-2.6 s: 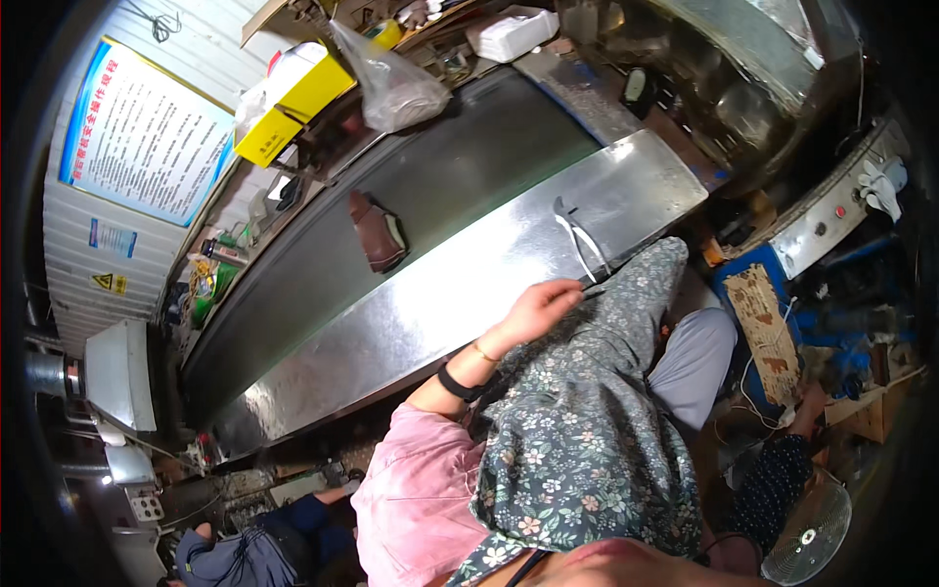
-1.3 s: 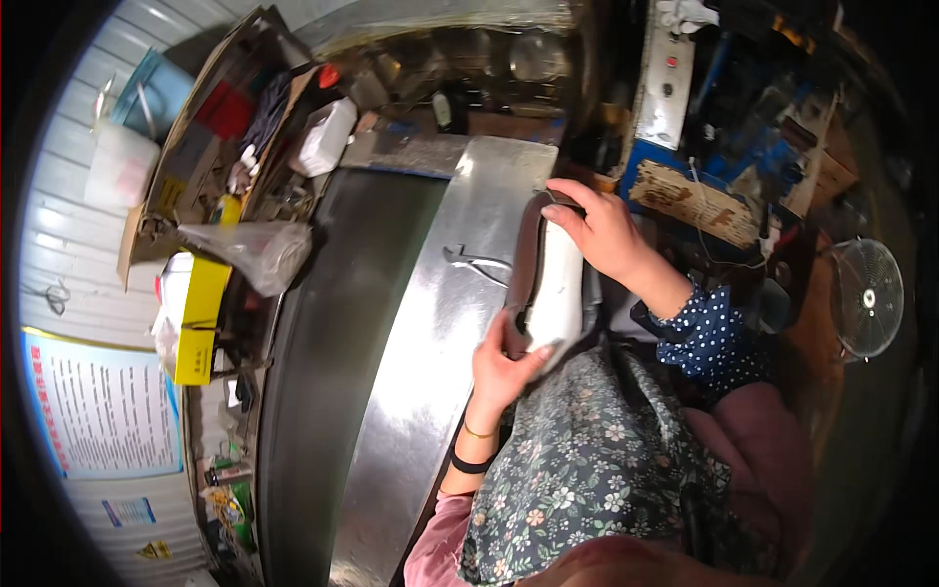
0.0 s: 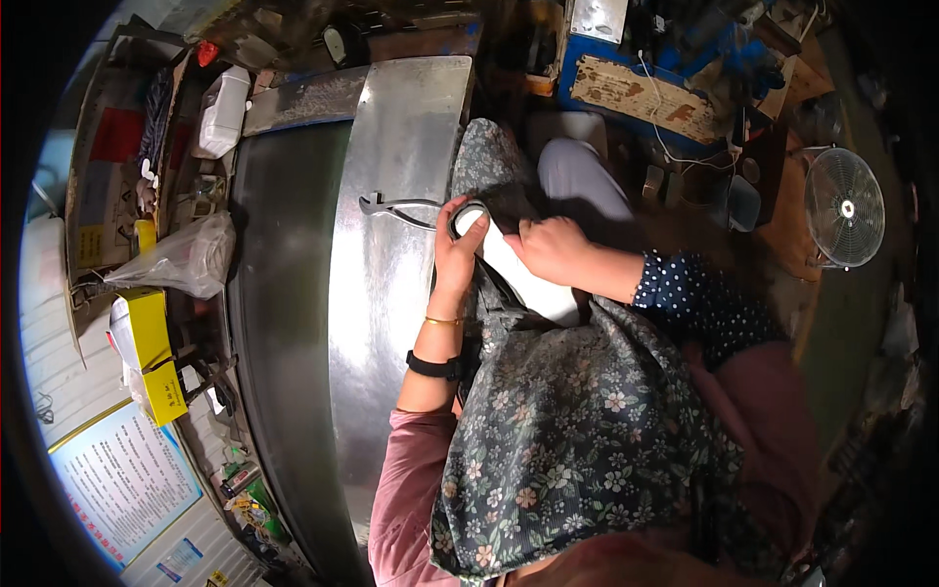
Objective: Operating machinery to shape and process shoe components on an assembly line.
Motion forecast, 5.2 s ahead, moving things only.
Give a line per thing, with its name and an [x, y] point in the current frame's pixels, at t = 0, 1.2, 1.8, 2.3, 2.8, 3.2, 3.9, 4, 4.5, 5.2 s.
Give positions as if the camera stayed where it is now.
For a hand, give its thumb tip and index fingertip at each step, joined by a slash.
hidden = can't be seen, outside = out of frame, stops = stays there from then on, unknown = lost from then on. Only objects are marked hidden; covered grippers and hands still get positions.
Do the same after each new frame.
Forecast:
brown leather shoe on a last with white insole: [516, 267] [480, 261] [479, 192] hidden hidden hidden hidden hidden hidden hidden
left hand: [484, 217]/[468, 198] [435, 216]/[447, 209] [414, 228]/[444, 188] [513, 274]/[512, 263] stops
right hand: [511, 246]/[528, 239] [484, 246]/[489, 203] [534, 221]/[506, 162] [785, 28]/outside [773, 21]/outside [770, 15]/outside unknown

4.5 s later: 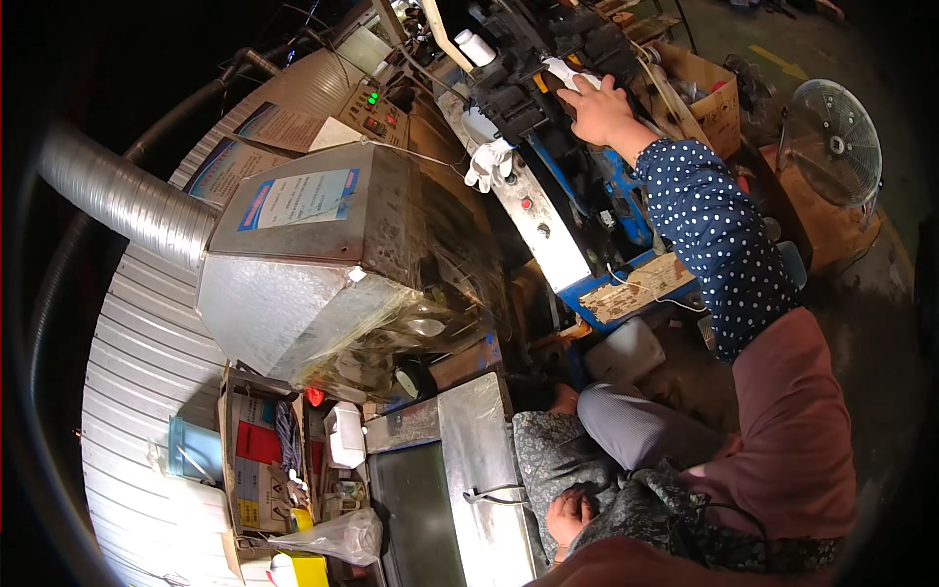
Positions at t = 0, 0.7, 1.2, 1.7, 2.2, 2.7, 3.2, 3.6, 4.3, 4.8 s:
brown leather shoe on a last with white insole: [574, 81] [574, 74] [575, 73] [575, 75] [598, 106] [546, 398] [602, 487] [473, 352] [443, 353] [443, 353]
left hand: [586, 499]/[582, 492] [586, 500]/[583, 492] [587, 499]/[584, 491] [588, 499]/[584, 492] [588, 496]/[586, 490] [511, 468]/[526, 433] [557, 519]/[540, 503] [547, 529]/[543, 522] [582, 498]/[579, 501] [580, 498]/[576, 505]
right hand: [581, 124]/[563, 91] [569, 101]/[560, 67] [569, 102]/[567, 71] [573, 108]/[570, 76] [613, 158]/[603, 108] [592, 480]/[572, 411] [610, 447]/[605, 455] [482, 386]/[481, 365] [607, 471]/[607, 465] [603, 460]/[599, 454]

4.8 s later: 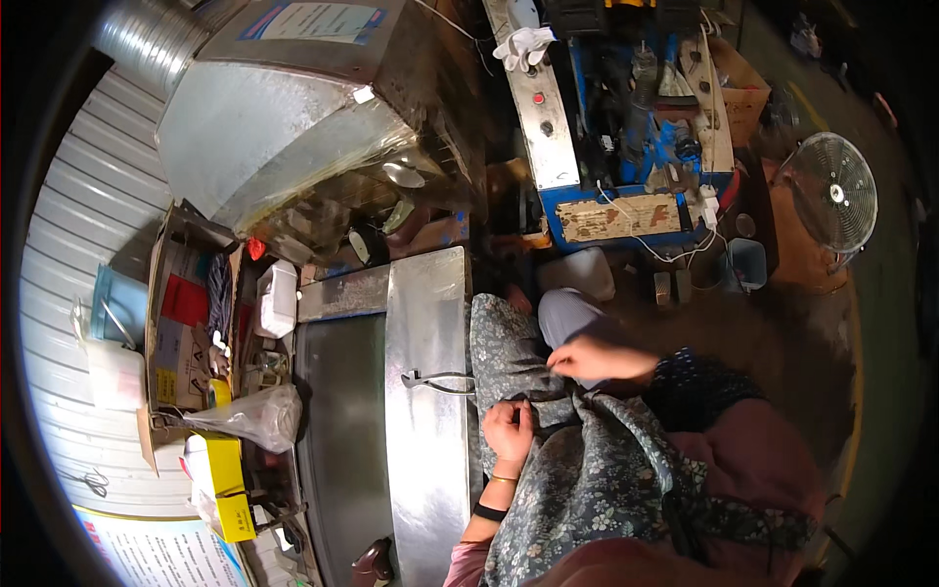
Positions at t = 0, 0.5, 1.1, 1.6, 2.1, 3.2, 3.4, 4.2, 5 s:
right hand: [559, 367]/[554, 360] [664, 201]/[681, 200] [668, 203]/[671, 210] [675, 206]/[681, 202] [676, 207]/[680, 204] [672, 211]/[673, 213] stops

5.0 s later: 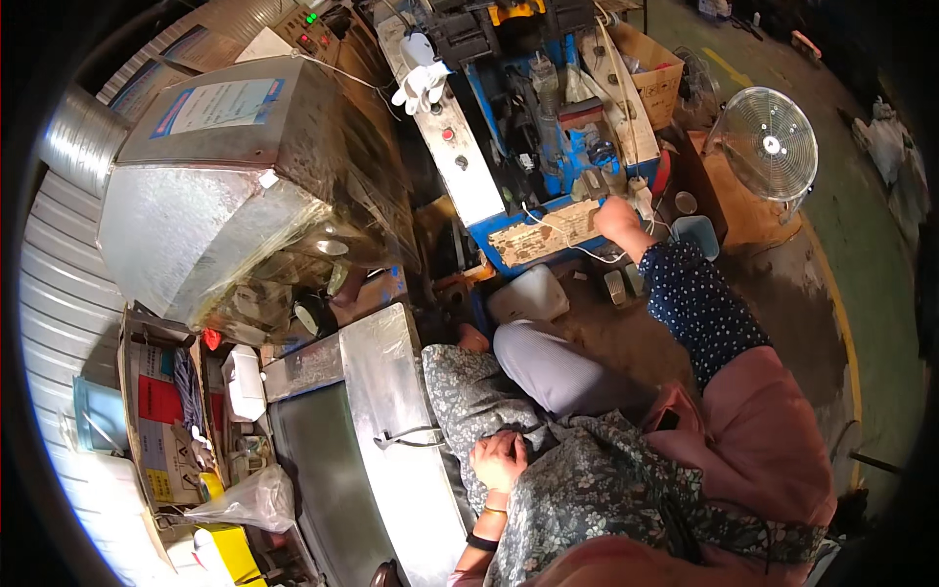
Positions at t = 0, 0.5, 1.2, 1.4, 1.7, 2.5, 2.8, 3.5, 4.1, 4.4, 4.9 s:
brown leather shoe on a last with white insole: [386, 575] [386, 575] [386, 575] [386, 575] [386, 575] [386, 575] [386, 575] [365, 582] [346, 543] [378, 499] [502, 512]
left hand: [520, 438]/[515, 435] [521, 439]/[517, 436] [521, 439]/[517, 436] [521, 440]/[517, 436] [521, 439]/[517, 436] [520, 440]/[516, 437] [521, 436]/[520, 434] [371, 553]/[380, 584] [382, 541]/[382, 534] [492, 492]/[439, 465] [453, 415]/[441, 395]
right hand: [602, 214]/[605, 215] [604, 213]/[607, 212] [603, 216]/[608, 212] [604, 215]/[608, 211] [605, 214]/[609, 211] [604, 215]/[609, 212] [619, 202]/[628, 202] [640, 199]/[627, 186] [532, 317]/[523, 312] [402, 396]/[384, 364] [472, 422]/[458, 408]

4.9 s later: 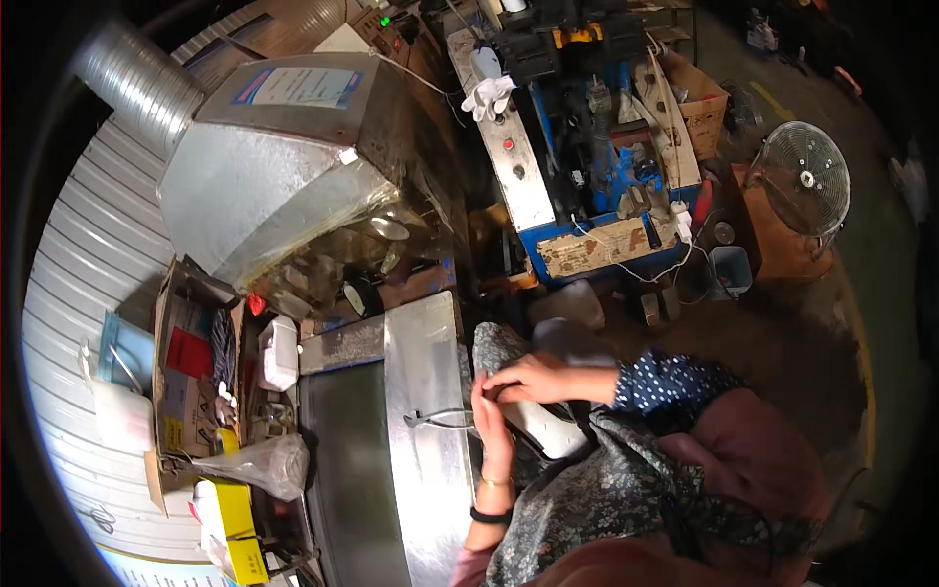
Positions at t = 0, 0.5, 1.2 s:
brown leather shoe on a last with white insole: [543, 421] [531, 434] [514, 433]
left hand: [487, 396]/[478, 377] [499, 412]/[478, 399] [465, 421]/[480, 413]
right hand: [504, 404]/[493, 390] [518, 404]/[530, 409] [512, 421]/[519, 398]

